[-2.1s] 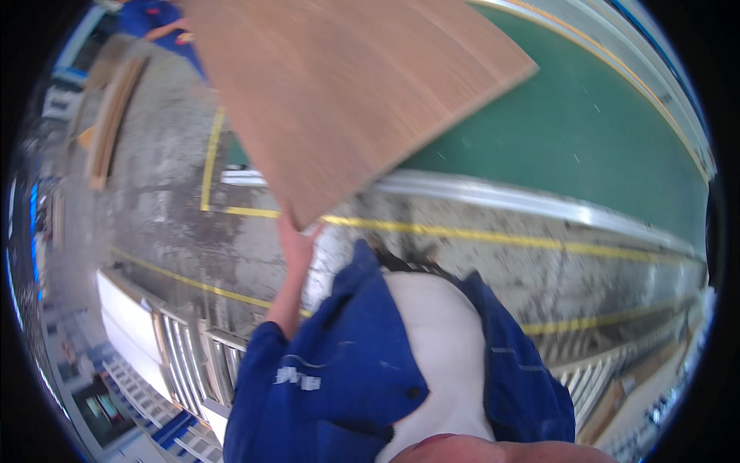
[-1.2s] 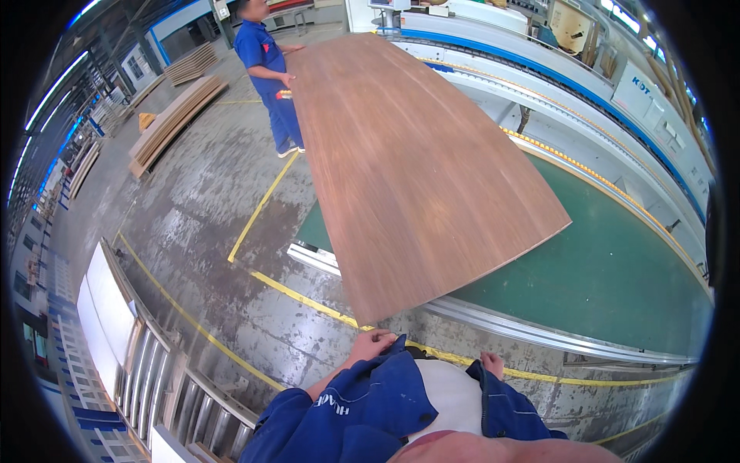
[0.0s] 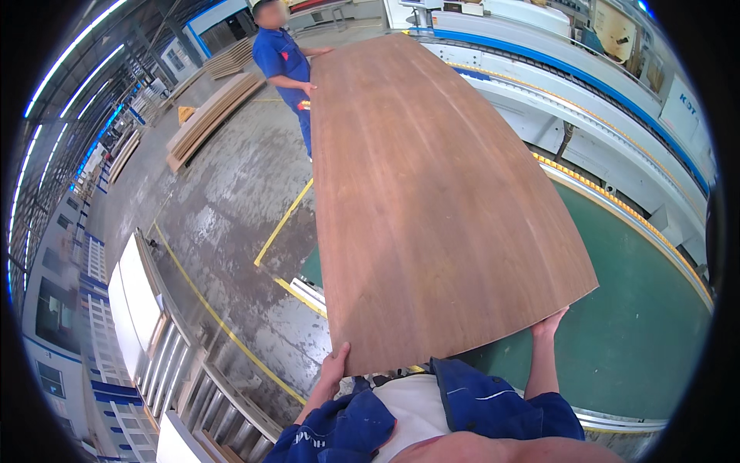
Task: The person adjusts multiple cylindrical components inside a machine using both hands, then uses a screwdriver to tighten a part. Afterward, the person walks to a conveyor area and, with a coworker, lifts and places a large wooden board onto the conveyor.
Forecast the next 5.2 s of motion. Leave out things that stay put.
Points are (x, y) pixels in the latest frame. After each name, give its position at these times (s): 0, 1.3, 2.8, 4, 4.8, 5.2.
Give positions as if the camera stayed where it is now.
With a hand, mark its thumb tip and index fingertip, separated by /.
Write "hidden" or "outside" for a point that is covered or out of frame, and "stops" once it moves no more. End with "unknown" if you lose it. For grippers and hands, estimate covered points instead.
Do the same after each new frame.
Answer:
large wooden board: (422, 185) (415, 186) (424, 186) (425, 184) (414, 186) (384, 189)
left hand: (347, 344)/(343, 352) (405, 351)/(404, 347) (351, 355)/(341, 345) (350, 356)/(331, 341) (324, 354)/(335, 348) (288, 340)/(300, 336)
right hand: (570, 301)/(550, 286) (569, 295)/(556, 289) (566, 296)/(553, 288) (565, 296)/(551, 289) (567, 292)/(555, 288) (538, 308)/(528, 303)

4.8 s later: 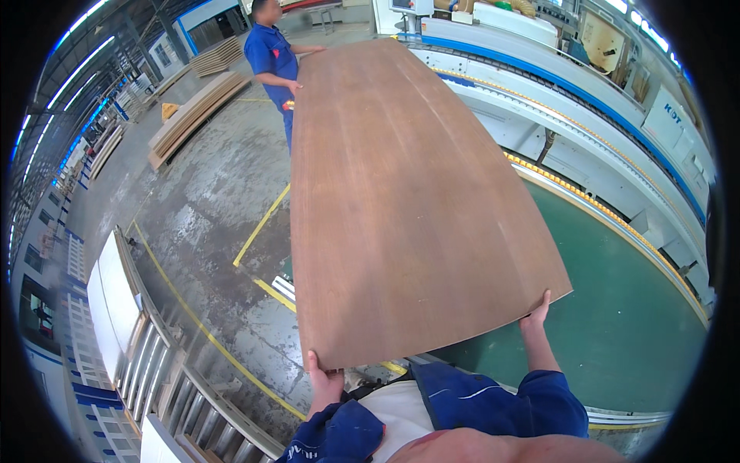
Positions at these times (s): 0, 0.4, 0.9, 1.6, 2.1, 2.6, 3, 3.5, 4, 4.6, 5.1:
large wooden board: (399, 185) (369, 187) (317, 186) (285, 172) (247, 174) (244, 163) (234, 156) (234, 152) (243, 156) stops
left hand: (308, 353)/(319, 347) (271, 339)/(283, 336) (235, 306)/(246, 306) (213, 298)/(210, 283) (177, 253)/(190, 258) (172, 232)/(183, 238) (170, 214)/(180, 221) (169, 205)/(177, 212) (169, 211)/(180, 224) stops
right hand: (549, 290)/(537, 287) (521, 305)/(510, 301) (464, 323)/(455, 312) (408, 340)/(407, 332) (320, 335)/(331, 327) (266, 307)/(282, 308) (232, 287)/(250, 285) (218, 279)/(234, 280) (230, 288)/(247, 291) stops

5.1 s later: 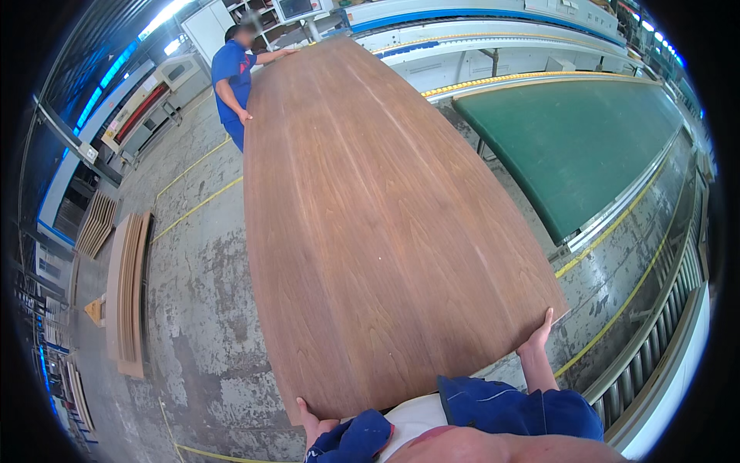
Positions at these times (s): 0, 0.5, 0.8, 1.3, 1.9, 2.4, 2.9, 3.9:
large wooden board: (367, 211) (372, 209) (380, 205) (396, 199) (434, 182) (461, 170) (482, 165) (525, 135)
left hand: (295, 398)/(319, 397) (302, 395)/(324, 396) (308, 393)/(327, 394) (323, 388)/(345, 387) (362, 370)/(381, 368) (419, 358)/(423, 357) (480, 345)/(474, 351) (398, 378)/(393, 377)

